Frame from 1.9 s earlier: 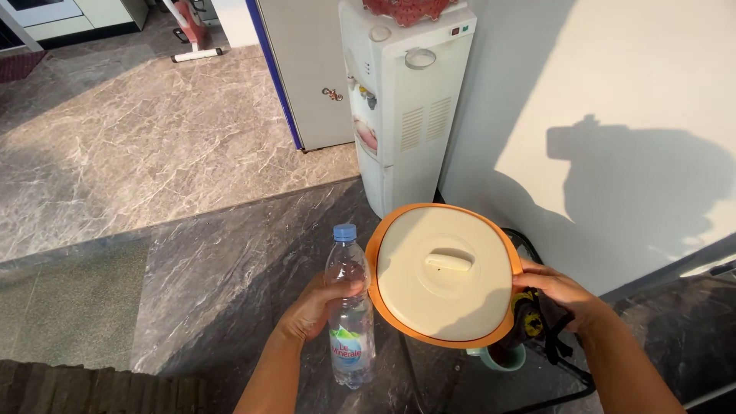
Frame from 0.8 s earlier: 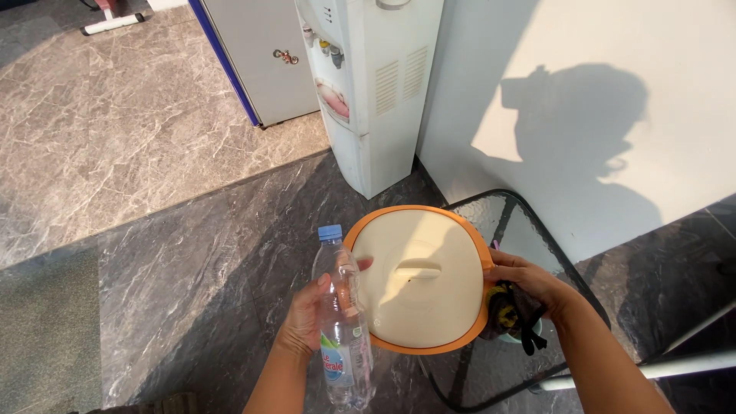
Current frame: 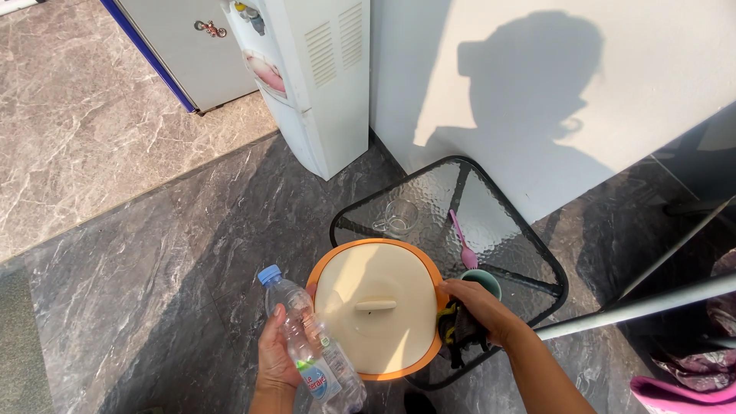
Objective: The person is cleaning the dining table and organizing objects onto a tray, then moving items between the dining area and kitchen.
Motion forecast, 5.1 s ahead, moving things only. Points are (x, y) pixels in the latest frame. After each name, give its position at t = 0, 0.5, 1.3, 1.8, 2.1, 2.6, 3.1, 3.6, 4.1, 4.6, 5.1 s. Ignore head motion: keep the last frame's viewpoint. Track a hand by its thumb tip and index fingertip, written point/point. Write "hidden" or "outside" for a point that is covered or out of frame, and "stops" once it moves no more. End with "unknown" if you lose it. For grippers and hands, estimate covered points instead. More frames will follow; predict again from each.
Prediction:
clear plastic water bottle with blue cap: (312, 344) (328, 329) (328, 320) (172, 331) outside outside outside outside outside outside outside
orange food container with cream lid: (375, 308) (376, 299) (378, 287) (244, 263) outside outside outside outside outside outside outside
grey and yellow cloth: (460, 329) (441, 325) (453, 236) stops
left hand: (280, 304)/(312, 290) (302, 289)/(325, 281) (323, 287)/(332, 280) (187, 290)/(211, 290) outside/(2, 239) outside outside outside outside outside outside
right hand: (445, 279)/(434, 296) (437, 291)/(439, 286) (446, 281)/(448, 267) (354, 223)/(347, 208) (195, 148)/(195, 161) outside outside outside outside outside outside

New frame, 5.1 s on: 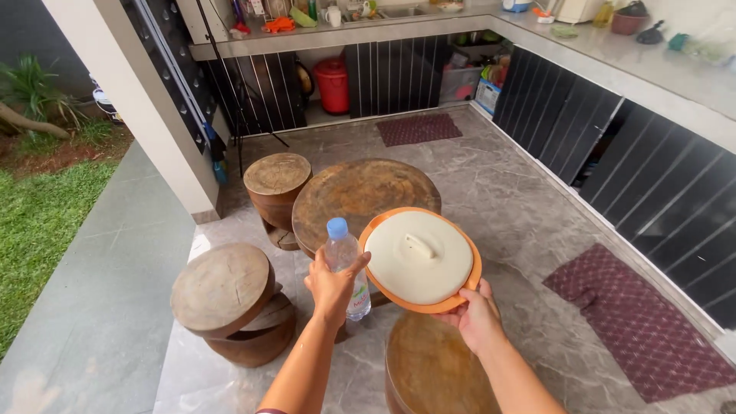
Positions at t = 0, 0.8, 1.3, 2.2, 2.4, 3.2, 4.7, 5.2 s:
clear plastic water bottle with blue cap: (348, 274) (344, 187) (341, 186) hidden hidden hidden hidden hidden
orange food container with cream lid: (420, 260) (394, 210) (383, 193) hidden hidden hidden hidden hidden
left hand: (370, 258)/(333, 246) (368, 227)/(343, 213) (529, 338)/(523, 313) unknown
right hand: (463, 287)/(462, 272) (421, 262)/(427, 260) (532, 353)/(535, 337) unknown

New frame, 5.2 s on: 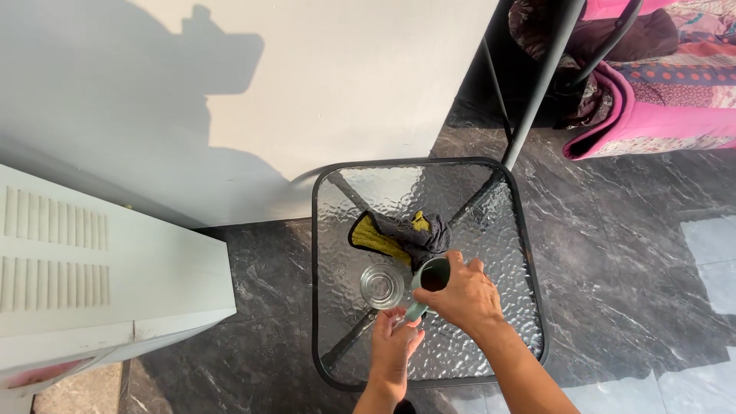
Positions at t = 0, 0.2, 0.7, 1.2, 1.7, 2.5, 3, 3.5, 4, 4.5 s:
grey and yellow cloth: (403, 236) (403, 236) (402, 242) (363, 211) (333, 287) (418, 279) (388, 281) (390, 201) (533, 174) (517, 269)
mint green mug: (434, 281) (422, 287) (380, 298) (312, 283) (290, 301) (320, 292) (321, 281) (334, 266) (390, 260) (385, 263)
clear glass mug: (382, 286) (378, 285) (324, 281) (247, 282) (223, 306) (261, 292) (259, 283) (276, 265) (337, 247) (333, 247)
pink plastic spork: hidden hidden hidden hidden (404, 278) (395, 257) (336, 267) (342, 257) (396, 255) (392, 255)
left hand: (416, 321)/(404, 313) (410, 327)/(405, 310) (371, 323)/(365, 311) (314, 322)/(306, 315) (294, 339)/(289, 334) (318, 325)/(314, 316) (325, 312)/(320, 302) (330, 309)/(320, 306) (377, 303)/(367, 289) (369, 303)/(363, 292)
right hand: (418, 297)/(449, 255) (408, 303)/(442, 262) (422, 260)/(423, 238) (360, 220)/(362, 194) (338, 280)/(324, 277) (404, 271)/(410, 266) (383, 255)/(383, 242) (370, 222)/(363, 197) (531, 179)/(537, 171) (512, 286)/(523, 259)

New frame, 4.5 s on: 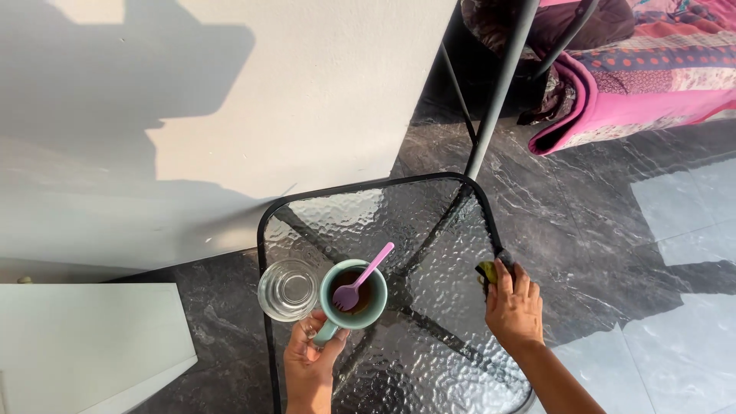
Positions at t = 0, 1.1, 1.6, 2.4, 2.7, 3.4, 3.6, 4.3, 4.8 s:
grey and yellow cloth: (496, 274) (404, 264) (325, 252) (458, 246) (373, 360) (407, 356) (530, 315) (395, 234) (302, 229)
mint green mug: (353, 294) (372, 338) (345, 308) (302, 350) (308, 384) (336, 386) (340, 376) (326, 326) (294, 343)
clear glass mug: (289, 290) (304, 324) (277, 307) (228, 361) (233, 392) (261, 381) (267, 370) (254, 334) (219, 361)
pink plastic spork: (362, 278) (384, 327) (355, 293) (309, 338) (315, 375) (345, 380) (349, 368) (333, 310) (299, 322)
left hand: (342, 334)/(334, 322) (355, 376)/(347, 358) (336, 347)/(326, 337) (294, 394)/(281, 390) outside outside/(314, 411) outside/(319, 398) (319, 368)/(305, 367) (292, 386)/(279, 383)
right hand: (492, 288)/(501, 259) (390, 280)/(383, 249) (332, 273)/(318, 248) (453, 262)/(456, 238) (336, 400)/(336, 367) (393, 386)/(381, 353) (506, 319)/(524, 298) (390, 254)/(380, 231) (307, 253)/(290, 229)

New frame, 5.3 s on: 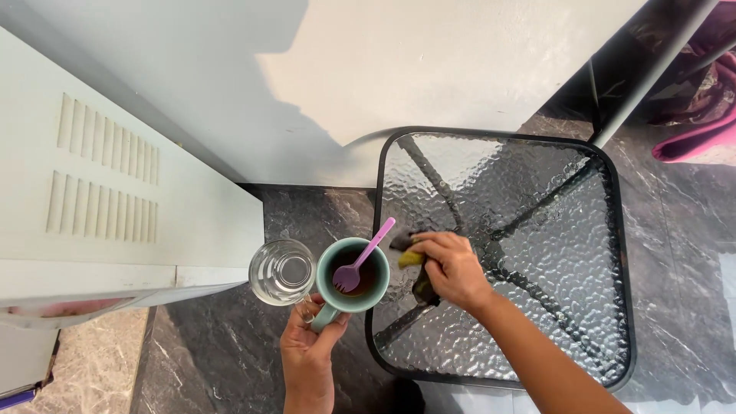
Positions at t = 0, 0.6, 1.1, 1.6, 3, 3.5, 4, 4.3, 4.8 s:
grey and yellow cloth: (417, 265) (468, 305) (599, 253) (599, 262) (507, 230) (386, 163) (509, 279) (363, 299) (84, 383)
mint green mug: (352, 275) (385, 313) (434, 301) (425, 293) (397, 296) (356, 295) (382, 326) (340, 371) outside
clear glass mug: (282, 273) (318, 297) (369, 273) (359, 273) (327, 281) (283, 293) (313, 312) (265, 354) outside
pink plastic spork: (362, 258) (396, 298) (449, 285) (439, 276) (408, 278) (366, 275) (394, 307) (351, 352) outside
black-framed glass-top table: (500, 253) (500, 253) (500, 253) (488, 268) (397, 255) stops
left hand: (341, 317)/(329, 307) (367, 354)/(358, 333) (411, 333)/(402, 323) (408, 328)/(396, 323) (381, 334)/(367, 329) (343, 342)/(328, 335) (367, 366)/(353, 361) (320, 413)/(308, 400) outside
right hand: (430, 260)/(413, 250) (469, 332)/(454, 305) (612, 262)/(614, 248) (581, 257)/(586, 264) (487, 237)/(511, 218) (366, 178)/(370, 150) (478, 293)/(507, 265) (342, 351)/(353, 312) (125, 380)/(119, 365)

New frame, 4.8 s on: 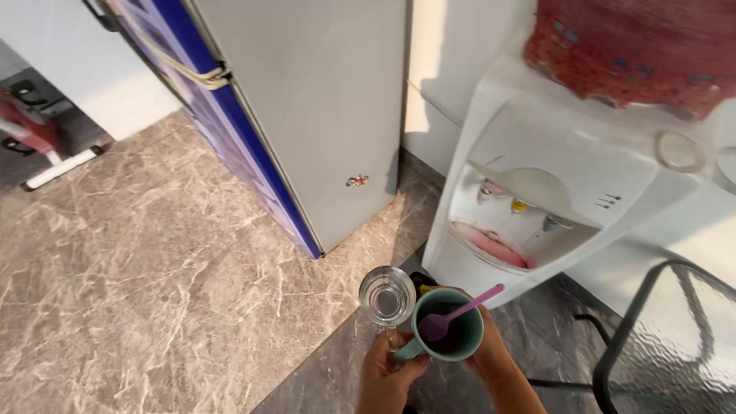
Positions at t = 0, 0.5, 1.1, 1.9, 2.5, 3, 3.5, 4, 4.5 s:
grey and yellow cloth: (425, 284) (115, 258) outside outside outside outside outside hidden hidden
mint green mug: (446, 324) (158, 283) outside outside outside outside outside hidden hidden
clear glass mug: (386, 296) (73, 309) outside outside outside outside outside hidden hidden
pink plastic spork: (458, 313) (162, 265) outside outside outside outside outside hidden hidden
left hand: (424, 358)/(415, 344) (160, 331)/(140, 332) outside outside outside outside outside unknown
right hand: (455, 303)/(445, 291) (138, 251)/(125, 254) outside outside outside outside outside unknown

